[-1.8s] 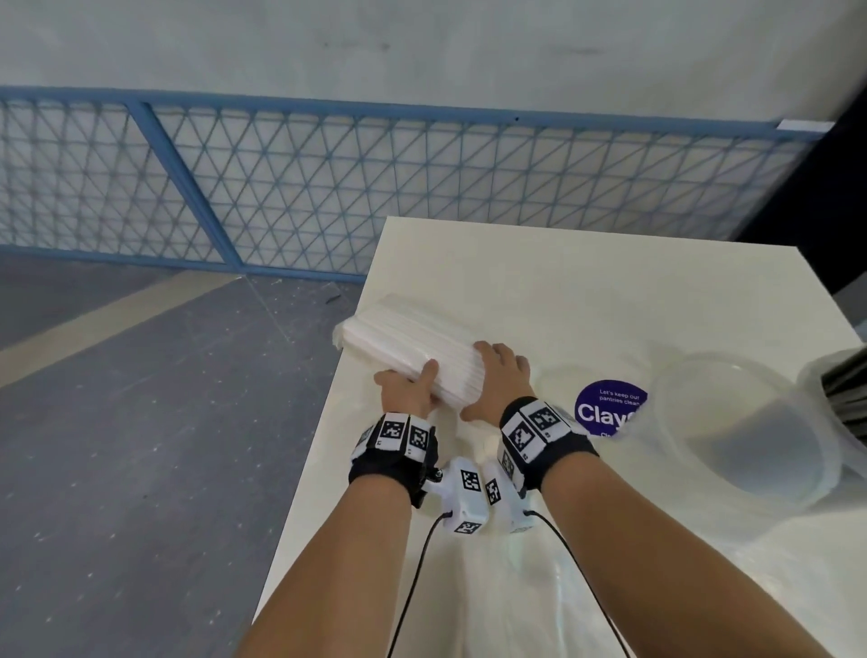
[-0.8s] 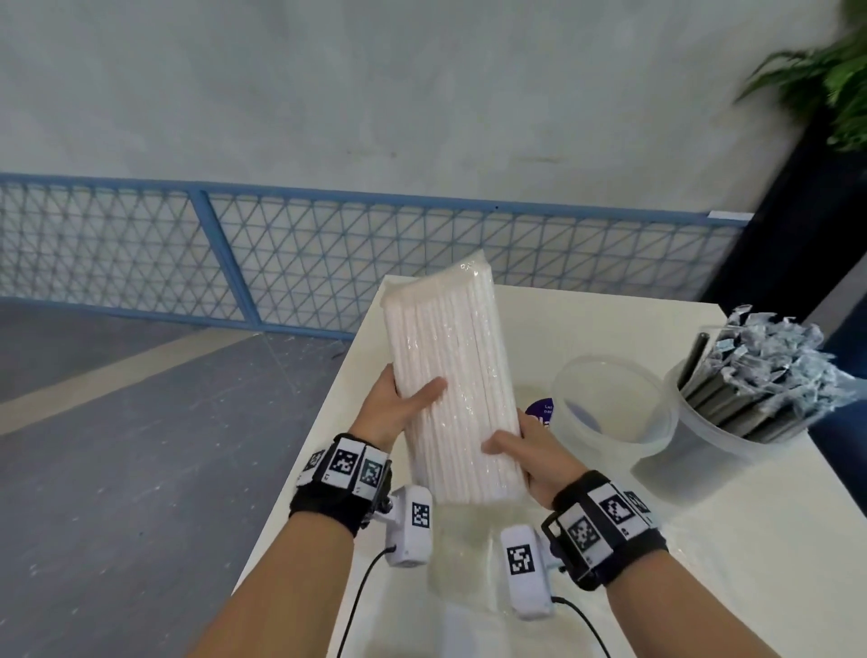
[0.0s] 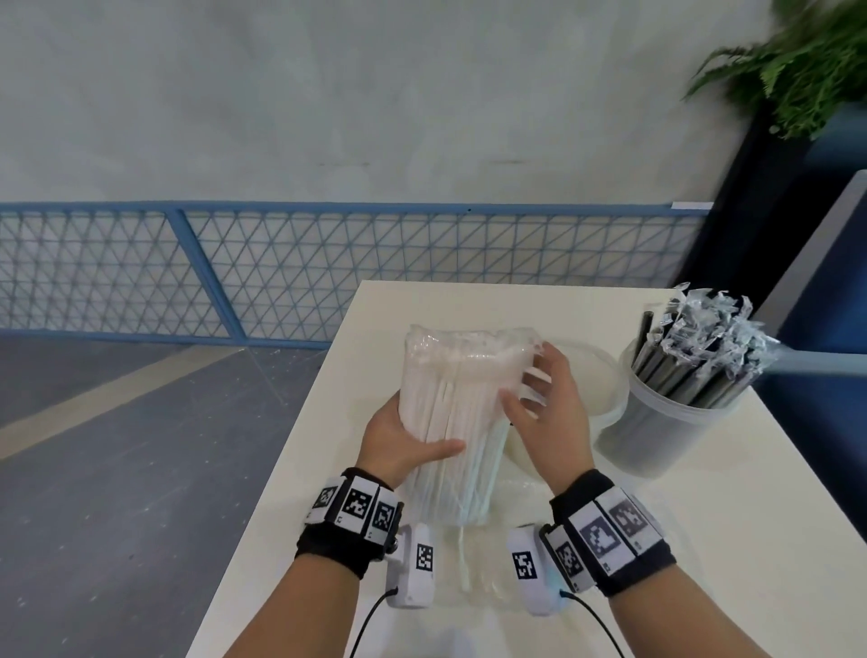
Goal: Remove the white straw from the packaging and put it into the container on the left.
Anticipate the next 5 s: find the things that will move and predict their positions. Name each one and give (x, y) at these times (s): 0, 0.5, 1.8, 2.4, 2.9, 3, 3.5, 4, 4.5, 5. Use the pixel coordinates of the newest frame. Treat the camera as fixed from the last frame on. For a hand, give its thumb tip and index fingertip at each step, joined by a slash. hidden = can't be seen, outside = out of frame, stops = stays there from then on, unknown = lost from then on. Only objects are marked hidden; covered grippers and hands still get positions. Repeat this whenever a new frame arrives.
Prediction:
clear plastic pack of white straws: (458, 421) (452, 431) (447, 430) (442, 429) (445, 430) (448, 430) (455, 441) stops
right hand: (502, 390)/(528, 345) (501, 367)/(524, 342) (459, 342)/(461, 343) (444, 322)/(439, 318) (463, 341)/(468, 354) (474, 342)/(459, 343) (460, 405)/(448, 370) (458, 393)/(442, 370) (464, 382)/(456, 370) (437, 415)/(440, 366)

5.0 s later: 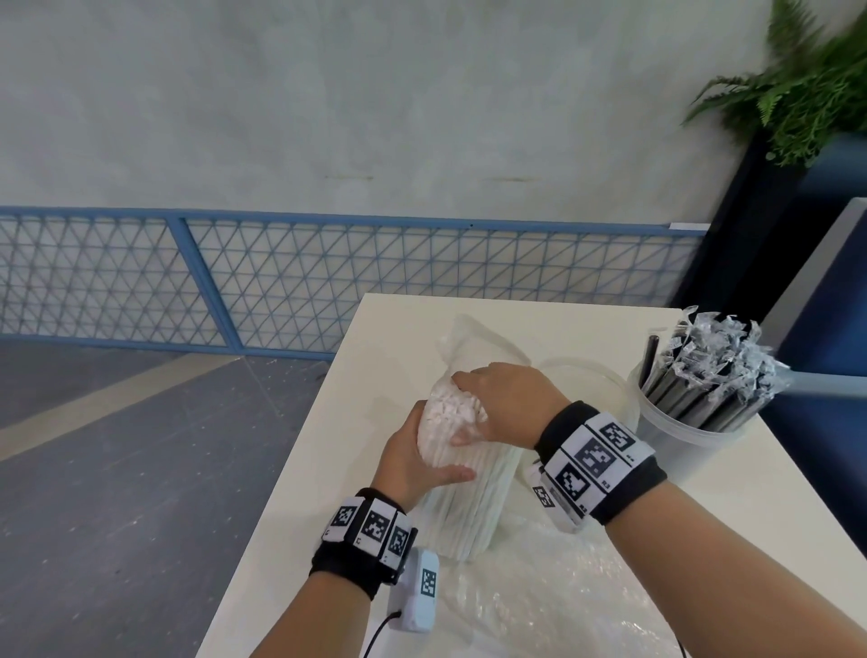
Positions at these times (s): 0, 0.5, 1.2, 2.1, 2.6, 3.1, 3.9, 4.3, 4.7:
clear plastic pack of white straws: (467, 461) (455, 452) (455, 451) (448, 442) (451, 444) (448, 433) (451, 425) stops
bunch of white wrapped straws: hidden hidden hidden (474, 365) (485, 335) (570, 282) (709, 245) (580, 394) (613, 394)
left hand: (477, 478)/(451, 412) (464, 464)/(435, 402) (462, 466)/(439, 411) (467, 452)/(439, 394) (461, 444)/(437, 394) (456, 434)/(434, 399) (448, 417)/(426, 392) (458, 428)/(439, 399) (457, 429)/(437, 395)
right hand: (449, 435)/(451, 385) (447, 396)/(439, 374) (437, 396)/(442, 387) (442, 352)/(449, 353) (433, 369)/(442, 353) (519, 281)/(519, 294) (631, 268)/(636, 268) (565, 344)/(585, 332) (483, 345)/(516, 316)

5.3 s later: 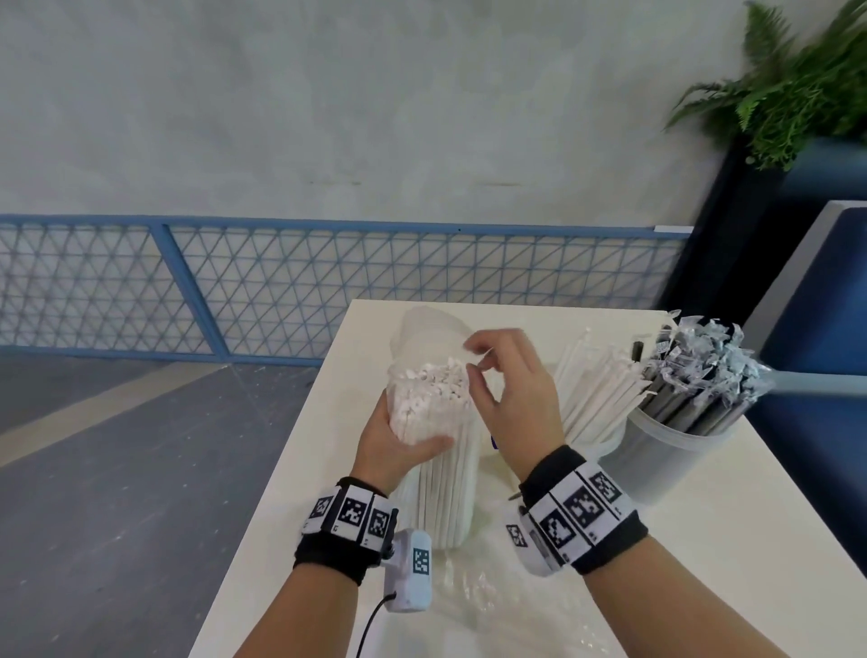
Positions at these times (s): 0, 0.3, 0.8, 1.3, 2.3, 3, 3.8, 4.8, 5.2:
bunch of white wrapped straws: hidden hidden hidden (478, 423) (521, 355) (565, 317) (696, 249) (575, 386) (565, 399)
left hand: (453, 442)/(419, 388) (453, 444)/(420, 391) (462, 460)/(428, 396) (459, 463)/(429, 396) (459, 455)/(433, 397) (452, 444)/(431, 403) (450, 432)/(418, 393) (452, 436)/(422, 397) (453, 438)/(423, 397)
right hand: (470, 367)/(466, 343) (452, 410)/(459, 364) (440, 429)/(461, 385) (454, 411)/(470, 386) (483, 356)/(488, 352) (504, 329)/(528, 326) (633, 252)/(657, 257) (570, 355)/(601, 333) (558, 368)/(577, 343)

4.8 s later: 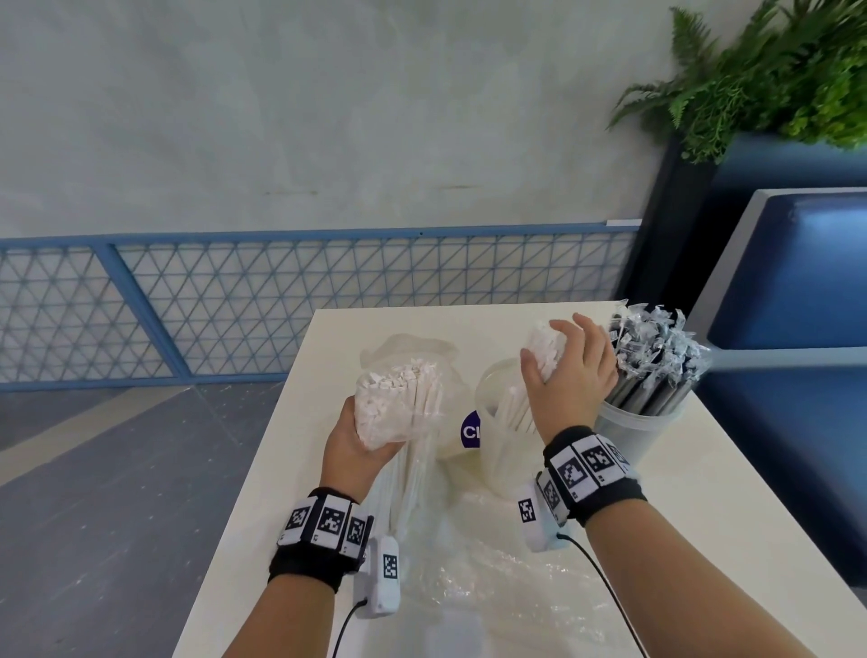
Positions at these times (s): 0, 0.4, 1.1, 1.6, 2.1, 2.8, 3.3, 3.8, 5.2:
clear plastic pack of white straws: (408, 434) (409, 433) (402, 438) (392, 452) (404, 448) (397, 452) (398, 452) (426, 435) (432, 428)
bunch of white wrapped straws: hidden hidden hidden (419, 410) (446, 397) (475, 349) (456, 372) (521, 318) (536, 380)
left hand: (417, 439)/(384, 403) (417, 441)/(385, 403) (414, 446)/(383, 406) (409, 458)/(380, 405) (412, 457)/(388, 404) (399, 457)/(381, 406) (398, 461)/(380, 407) (430, 436)/(413, 390) (434, 435)/(412, 396)
right hand: (526, 350)/(553, 326) (516, 364)/(532, 337) (426, 380)/(422, 354) (394, 432)/(403, 392) (429, 358)/(460, 349) (478, 290)/(482, 300) (441, 342)/(466, 348) (517, 276)/(521, 287) (549, 328)/(550, 316)

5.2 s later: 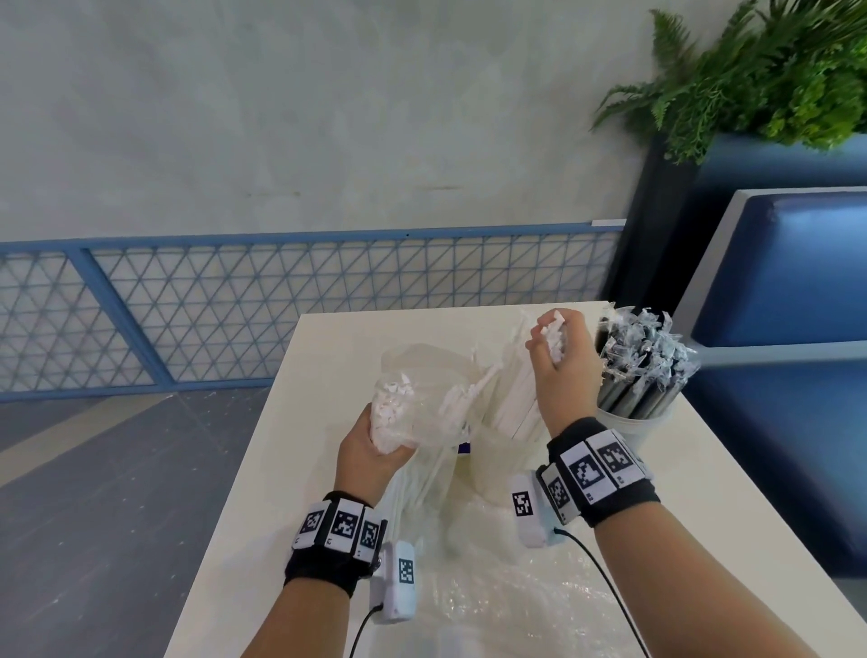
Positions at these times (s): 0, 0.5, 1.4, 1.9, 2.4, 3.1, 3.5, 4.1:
clear plastic pack of white straws: (421, 437) (421, 440) (414, 441) (414, 441) (411, 440) (368, 452) (366, 464) (372, 469)
bunch of white wrapped straws: (526, 387) (519, 396) (521, 383) (518, 383) (507, 384) hidden hidden hidden
left hand: (423, 444)/(400, 405) (420, 447)/(397, 404) (419, 451)/(390, 406) (412, 448)/(389, 405) (408, 448)/(384, 406) (383, 463)/(363, 427) (380, 483)/(371, 436) (387, 482)/(378, 453)
right hand: (538, 333)/(539, 322) (520, 343)/(535, 326) (487, 389)/(556, 332) (501, 378)/(528, 349) (500, 359)/(525, 336) (386, 417)/(381, 385) (361, 457)/(359, 417) (353, 456)/(365, 435)

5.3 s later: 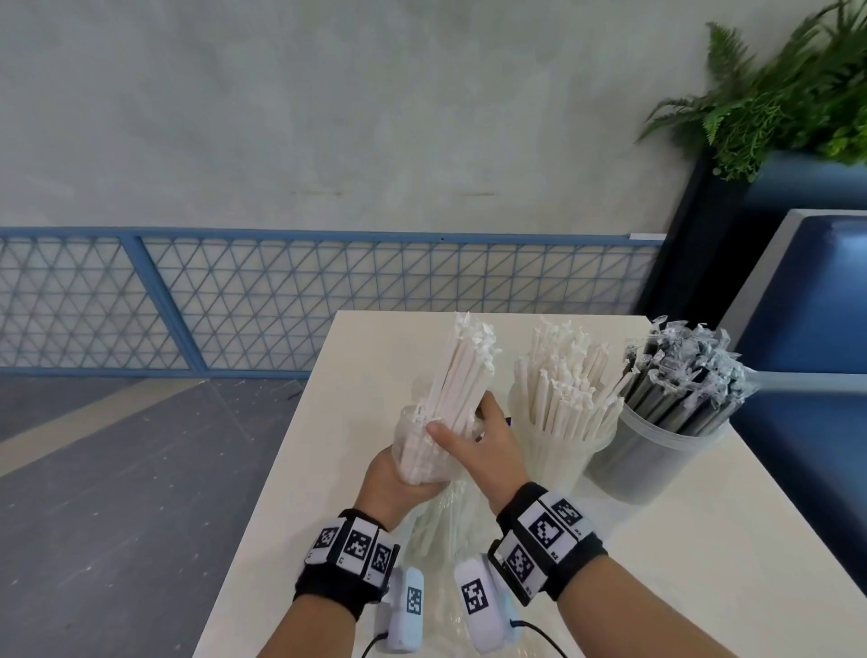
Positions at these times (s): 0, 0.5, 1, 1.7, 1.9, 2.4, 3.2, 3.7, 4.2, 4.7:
clear plastic pack of white straws: (428, 468) (439, 468) (442, 460) (467, 458) (470, 458) (463, 455) (429, 443) (429, 441) (431, 441) (446, 445)
bunch of white wrapped straws: (454, 400) (468, 394) (537, 353) (597, 350) (593, 348) (577, 360) (703, 268) (715, 262) (712, 252) (554, 373)
left hand: (450, 480)/(436, 458) (463, 481)/(446, 452) (456, 472)/(443, 452) (475, 482)/(465, 460) (477, 482)/(467, 459) (475, 473)/(463, 452) (430, 446)/(425, 444) (426, 441)/(415, 439) (430, 442)/(423, 437) (447, 446)/(444, 439)
right hand: (425, 424)/(449, 389) (445, 392)/(449, 377) (525, 326)/(513, 340) (597, 311)/(599, 313) (580, 318)/(593, 321) (552, 344)/(558, 338) (664, 252)/(680, 257) (675, 250)/(696, 249) (669, 241)/(693, 241) (531, 368)/(549, 366)

